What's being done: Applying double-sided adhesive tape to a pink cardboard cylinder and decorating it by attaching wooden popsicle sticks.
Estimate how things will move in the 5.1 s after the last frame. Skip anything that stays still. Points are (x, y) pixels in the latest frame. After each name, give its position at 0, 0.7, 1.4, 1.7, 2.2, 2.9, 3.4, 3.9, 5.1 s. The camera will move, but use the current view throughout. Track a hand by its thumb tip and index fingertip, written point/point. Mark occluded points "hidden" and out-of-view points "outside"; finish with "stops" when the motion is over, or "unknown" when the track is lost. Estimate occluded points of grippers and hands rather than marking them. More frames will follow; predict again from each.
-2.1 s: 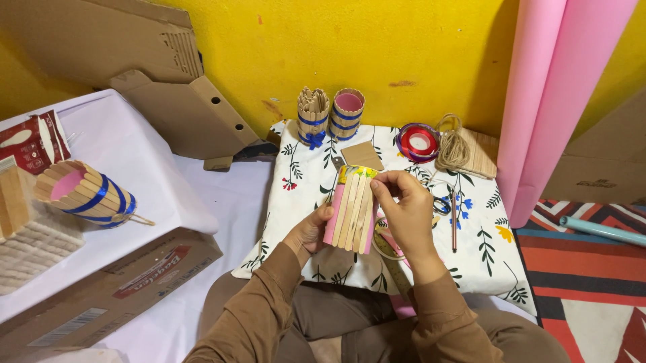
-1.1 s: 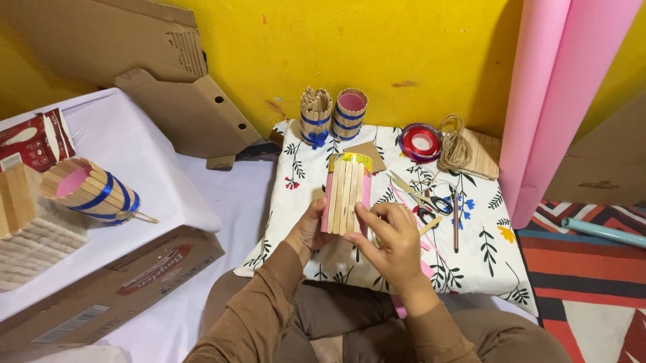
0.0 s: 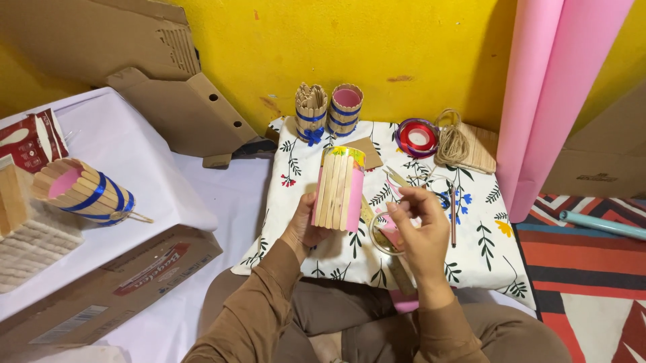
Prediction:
wooden popsicle stick: hidden (400, 215) (368, 201) (362, 199) stops
right hand: (386, 205)/(397, 192) (408, 232)/(409, 227) (370, 212)/(376, 203) (365, 208)/(371, 200) (362, 208)/(368, 200) (362, 209)/(368, 200) (361, 208)/(366, 199) (360, 210)/(366, 201) (371, 209)/(373, 191)

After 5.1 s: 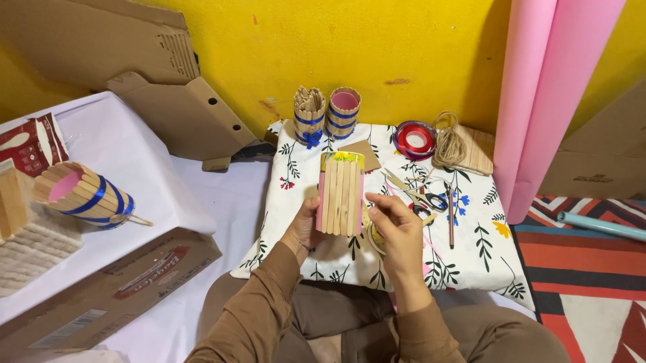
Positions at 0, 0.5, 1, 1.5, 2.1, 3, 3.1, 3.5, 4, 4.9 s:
pink cardboard cylinder with popsicle sticks: (340, 195) (345, 200) (350, 203) (353, 205) (361, 198) (365, 200) (369, 200) (366, 203) (348, 198) (339, 186)
wooden popsicle stick: (352, 199) (357, 205) (359, 210) (356, 209) (357, 200) (367, 204) (373, 204) (371, 208) (352, 203) (339, 190)
wooden popsicle stick: (357, 199) (362, 205) (367, 211) (363, 210) (362, 202) (373, 206) (379, 206) (378, 210) (358, 203) (345, 190)
wooden popsicle stick: (428, 220) (428, 220) (428, 220) (428, 220) (428, 220) (428, 220) (428, 220) (428, 220) (428, 220) (420, 204)
left hand: (317, 198)/(340, 190) (320, 206)/(345, 197) (328, 207)/(351, 197) (328, 201)/(350, 198) (360, 209)/(340, 174) (339, 189)/(352, 181) (337, 188)/(351, 184) (342, 203)/(358, 195) (323, 202)/(345, 197) (313, 187)/(344, 187)
right hand: (371, 210)/(373, 193) (360, 164)/(368, 138) (373, 163)/(371, 148) (360, 162)/(384, 147) (370, 161)/(407, 147) (380, 159)/(406, 151) (388, 156)/(408, 149) (382, 157)/(400, 148) (429, 181)/(436, 170) (421, 185)/(429, 172)

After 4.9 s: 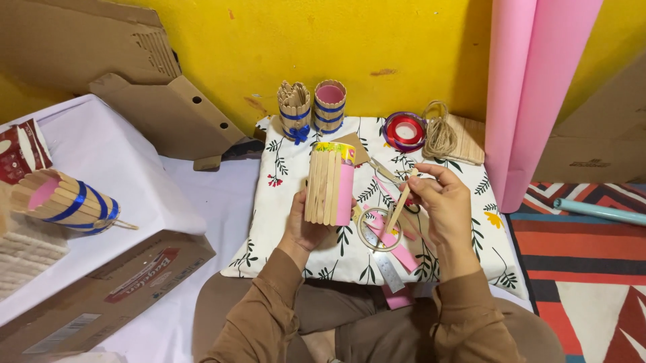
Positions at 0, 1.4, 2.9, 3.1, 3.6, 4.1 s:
pink cardboard cylinder with popsicle sticks: (330, 185) (340, 194) stops
wooden popsicle stick: (330, 189) (342, 198) (346, 201) (345, 202) (341, 200) (341, 199)
wooden popsicle stick: (336, 189) (348, 199) (352, 202) (351, 203) (347, 201) (347, 200)
wooden popsicle stick: (401, 202) (350, 200) stops
left hand: (303, 186)/(336, 185) (313, 190)/(340, 193) (316, 197)/(341, 196) (315, 198)/(340, 197) (312, 196)/(337, 195) (312, 193)/(337, 192)
right hand: (412, 181)/(420, 167) (355, 169)/(362, 162) (357, 174)/(364, 166) (354, 174)/(364, 166) (355, 182)/(356, 174) (355, 200)/(360, 174)

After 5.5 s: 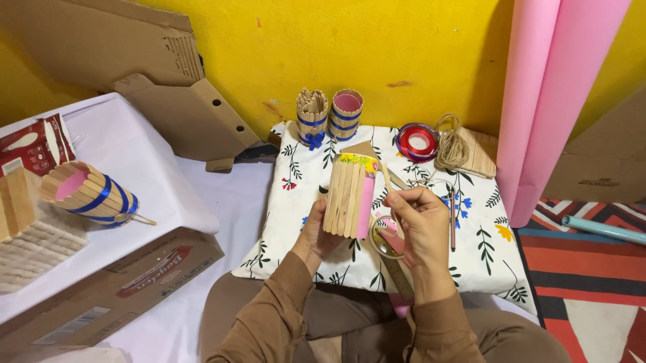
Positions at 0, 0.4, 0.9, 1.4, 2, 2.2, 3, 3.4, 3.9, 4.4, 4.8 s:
pink cardboard cylinder with popsicle sticks: (350, 197) (350, 196) (351, 197) (351, 198) (350, 198) (350, 198) (354, 201) (353, 200) (356, 202) (359, 202) (363, 202)
wooden popsicle stick: (351, 201) (351, 199) (353, 201) (353, 202) (353, 202) (353, 202) (357, 205) (355, 204) (359, 206) (364, 207) (369, 206)
wooden popsicle stick: (357, 202) (357, 200) (359, 202) (359, 203) (359, 203) (359, 203) (363, 206) (361, 205) (365, 207) (370, 207) (376, 203)
wooden popsicle stick: (391, 196) (381, 199) (370, 201) (367, 203) (365, 203) (365, 204) (368, 207) (367, 206) (370, 208) (376, 208) (382, 203)
left hand: (322, 195)/(347, 195) (322, 195)/(347, 196) (327, 191)/(353, 192) (329, 193)/(357, 190) (327, 194)/(355, 192) (327, 194)/(356, 192) (329, 199)/(350, 198) (329, 196)/(353, 197) (330, 198)/(352, 198) (335, 202)/(356, 200) (342, 203)/(354, 196)
right hand: (391, 196)/(398, 196) (380, 200)/(386, 192) (371, 201)/(375, 196) (367, 202)/(372, 196) (366, 200)/(372, 197) (366, 200)/(372, 198) (365, 206)/(380, 190) (368, 208)/(377, 182) (356, 208)/(403, 167) (353, 209)/(412, 166) (360, 209)/(377, 199)

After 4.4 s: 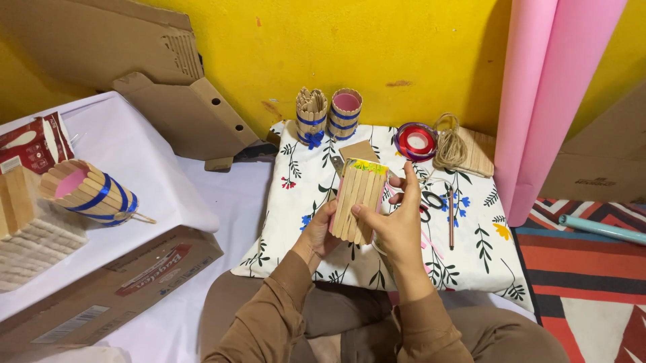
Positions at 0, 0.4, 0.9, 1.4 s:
wooden popsicle stick: (363, 207) (368, 205) (347, 201) (342, 207)
wooden popsicle stick: (369, 207) (375, 202) (353, 202) (347, 209)
wooden popsicle stick: (376, 208) (381, 202) (357, 204) (352, 211)
right hand: (353, 208)/(411, 166) (360, 208)/(376, 198) (393, 165)/(403, 137) (381, 179)/(382, 133)

